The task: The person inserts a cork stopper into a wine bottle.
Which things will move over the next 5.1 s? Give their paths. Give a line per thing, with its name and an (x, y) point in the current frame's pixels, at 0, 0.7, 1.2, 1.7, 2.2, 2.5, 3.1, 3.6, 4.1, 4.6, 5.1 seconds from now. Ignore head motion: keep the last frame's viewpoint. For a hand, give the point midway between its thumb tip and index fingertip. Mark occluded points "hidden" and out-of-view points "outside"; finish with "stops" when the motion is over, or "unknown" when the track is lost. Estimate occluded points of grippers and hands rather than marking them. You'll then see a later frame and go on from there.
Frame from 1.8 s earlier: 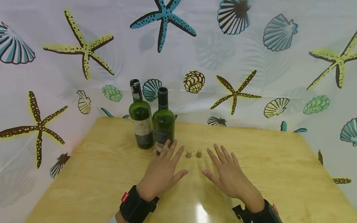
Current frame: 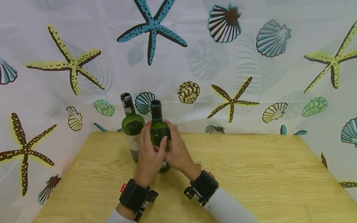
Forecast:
green wine bottle with dark label: (160, 138) (162, 151) (176, 163) (187, 176) (203, 192) (206, 196) stops
tan cork stopper: hidden hidden hidden hidden hidden hidden hidden (224, 144) (220, 155) stops
left hand: (161, 127) (161, 132) (180, 148) (193, 161) (208, 177) (211, 182) (213, 180) (213, 179) (214, 180) (213, 180) (202, 187)
right hand: (161, 133) (165, 144) (178, 157) (196, 168) unknown

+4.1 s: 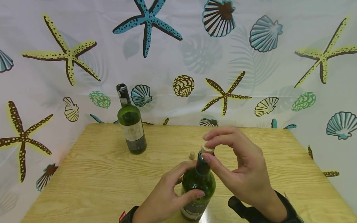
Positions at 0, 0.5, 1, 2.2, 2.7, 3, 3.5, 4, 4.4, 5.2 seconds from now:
tan cork stopper: (208, 149) (207, 152) (207, 150) (211, 149) (211, 149) (215, 147) (215, 148) (215, 149) (216, 148) (214, 147)
left hand: (203, 172) (203, 172) (193, 178) (198, 191) (198, 190) (200, 186) (201, 184) (201, 184) (202, 183) (200, 177)
right hand: (206, 149) (206, 152) (203, 149) (208, 155) (209, 154) (211, 153) (212, 153) (212, 156) (211, 154) (211, 172)

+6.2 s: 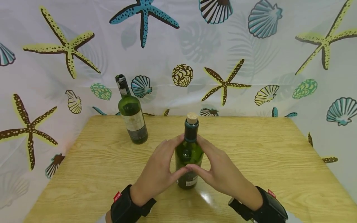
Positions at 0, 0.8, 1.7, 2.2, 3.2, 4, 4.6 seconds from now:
green wine bottle with dark label: (189, 156) (185, 130) (189, 110) (190, 104) stops
green wine bottle with cream label: (132, 112) (132, 112) (132, 112) (132, 112) (131, 111) (136, 114) (157, 132)
tan cork stopper: (192, 118) (187, 91) (191, 72) (192, 66) stops
tan cork stopper: (189, 146) (189, 146) (189, 146) (189, 146) (189, 146) (194, 139) (190, 129)
left hand: (188, 151) (183, 126) (187, 105) (188, 99) (136, 101) (138, 108) (159, 127)
right hand: (189, 147) (186, 124) (189, 103) (191, 96) (196, 136) (194, 139) (191, 131)

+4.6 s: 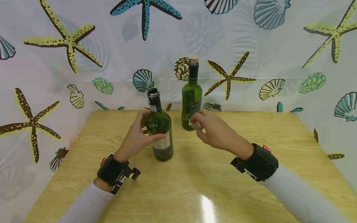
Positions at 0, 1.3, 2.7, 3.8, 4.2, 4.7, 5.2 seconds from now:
green wine bottle with cream label: (159, 128) (195, 153) (197, 157) (200, 157) (200, 158) (198, 159) (202, 158)
tan cork stopper: (194, 123) (197, 111) (199, 118) (206, 114) (206, 115) (203, 116) (206, 117)
left hand: (161, 122) (195, 146) (194, 160) (196, 156) (197, 156) (195, 154) (200, 155)
right hand: (193, 126) (199, 116) (200, 119) (201, 119) (202, 122) (200, 124) (205, 123)

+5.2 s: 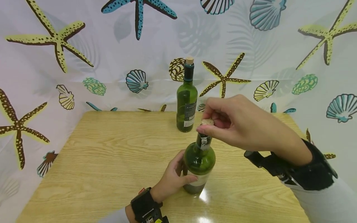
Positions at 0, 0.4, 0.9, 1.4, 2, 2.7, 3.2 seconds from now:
green wine bottle with cream label: (199, 161) (200, 161) (195, 161) (194, 161) (174, 143) (162, 117) (159, 109)
tan cork stopper: (208, 123) (209, 123) (201, 122) (198, 122) (172, 103) (157, 77) (153, 69)
left hand: (197, 159) (199, 158) (190, 154) (193, 153) (173, 137) (161, 111) (158, 103)
right hand: (204, 127) (204, 126) (199, 140) (193, 150) (176, 132) (164, 107) (161, 99)

